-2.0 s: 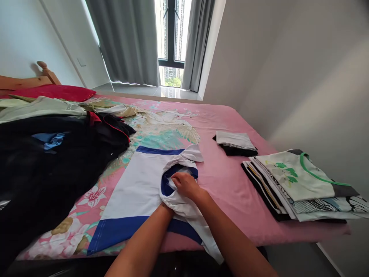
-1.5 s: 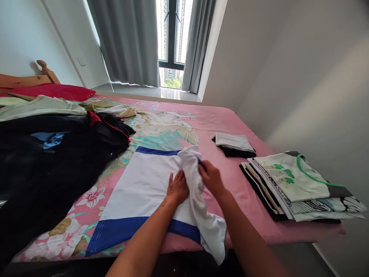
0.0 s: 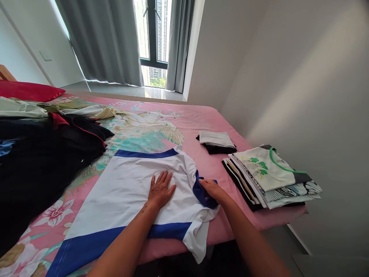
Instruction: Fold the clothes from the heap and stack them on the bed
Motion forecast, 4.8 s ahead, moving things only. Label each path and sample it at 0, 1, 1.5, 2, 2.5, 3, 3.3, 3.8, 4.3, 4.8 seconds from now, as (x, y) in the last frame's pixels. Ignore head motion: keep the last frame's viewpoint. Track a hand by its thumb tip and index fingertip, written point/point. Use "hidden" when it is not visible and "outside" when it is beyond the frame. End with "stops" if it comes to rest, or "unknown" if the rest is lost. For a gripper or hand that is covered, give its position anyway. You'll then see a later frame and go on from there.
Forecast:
right hand: (197, 181)/(200, 187) (193, 185)/(194, 182) (208, 152)/(207, 150) (218, 185)/(217, 187) (220, 199)/(209, 193) (224, 191)/(220, 187) (216, 186)/(215, 187) (215, 180)/(212, 183) (211, 172)/(211, 174) (213, 177)/(212, 165)

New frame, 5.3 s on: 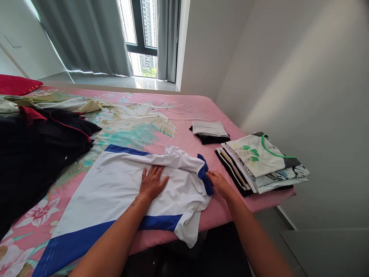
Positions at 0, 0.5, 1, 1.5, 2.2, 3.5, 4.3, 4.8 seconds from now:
right hand: (205, 172)/(203, 177) (210, 169)/(208, 175) (211, 170)/(206, 165) (210, 180)/(202, 168) (204, 165)/(205, 166) (197, 269)/(196, 272) (219, 203)/(220, 208) (194, 145)/(196, 148)

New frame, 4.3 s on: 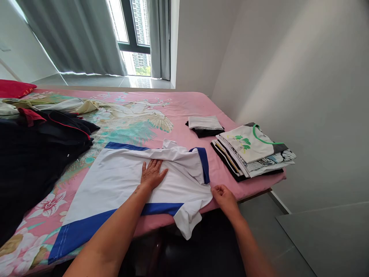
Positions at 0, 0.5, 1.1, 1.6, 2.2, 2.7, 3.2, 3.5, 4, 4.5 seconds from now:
white polo shirt with blue collar and side panels: (142, 183) (143, 183) (141, 173) (141, 180) (145, 177) (146, 178) (143, 180) (144, 179) (142, 182) (143, 182)
right hand: (213, 188)/(215, 192) (189, 137)/(191, 140) (167, 118)/(169, 118) (181, 125)/(182, 128) (201, 164)/(197, 159) (208, 163)/(210, 166) (202, 161)/(202, 158) (204, 159)/(204, 161) (189, 141)/(191, 148) (197, 143)/(197, 149)

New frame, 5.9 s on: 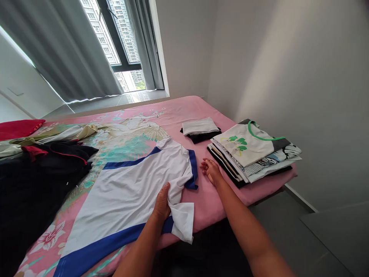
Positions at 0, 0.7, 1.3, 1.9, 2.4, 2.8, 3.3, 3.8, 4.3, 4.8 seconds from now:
white polo shirt with blue collar and side panels: (137, 194) (135, 197) (140, 193) (140, 193) (151, 196) (151, 196) (140, 193) (144, 196) (140, 201) (138, 204)
left hand: (171, 183)/(176, 181) (173, 182)/(171, 184) (185, 183)/(184, 179) (185, 175)/(194, 164) (184, 170)/(186, 170) (181, 164)/(182, 164) (192, 194)/(182, 176) (195, 214)/(205, 203) (205, 241)/(215, 232) (73, 237)/(75, 229)
right hand: (204, 160)/(202, 160) (190, 175)/(191, 176) (190, 173)/(193, 174) (190, 183)/(186, 172) (189, 183)/(189, 175) (198, 177)/(198, 175) (203, 174)/(202, 173) (204, 170)/(205, 168) (209, 173)/(209, 168) (183, 173)/(181, 169)

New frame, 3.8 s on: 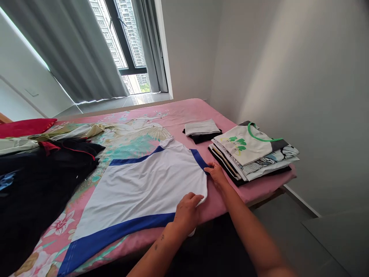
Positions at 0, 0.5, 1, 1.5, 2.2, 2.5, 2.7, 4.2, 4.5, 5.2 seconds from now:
white polo shirt with blue collar and side panels: (147, 189) (144, 194) (141, 197) (145, 197) (145, 195) (147, 193) (147, 192) hidden (152, 196) (158, 189)
left hand: (194, 208)/(204, 198) (203, 231)/(212, 223) (82, 224)/(83, 218) (93, 209)/(87, 215) (119, 202)/(126, 197) (136, 197)/(137, 185) (123, 195)/(121, 186) unknown
right hand: (204, 168)/(205, 167) (209, 172)/(209, 167) (184, 170)/(183, 167) (187, 174)/(188, 167) (187, 173)/(187, 167) (186, 173)/(187, 166) (186, 173)/(187, 166) (185, 173)/(185, 166) stops

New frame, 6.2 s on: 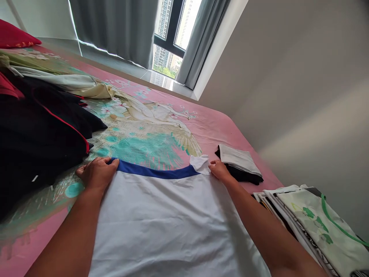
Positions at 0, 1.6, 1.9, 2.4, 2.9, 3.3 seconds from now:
white polo shirt with blue collar and side panels: (164, 229) (162, 232) (161, 232) (164, 232) (170, 245) (161, 240)

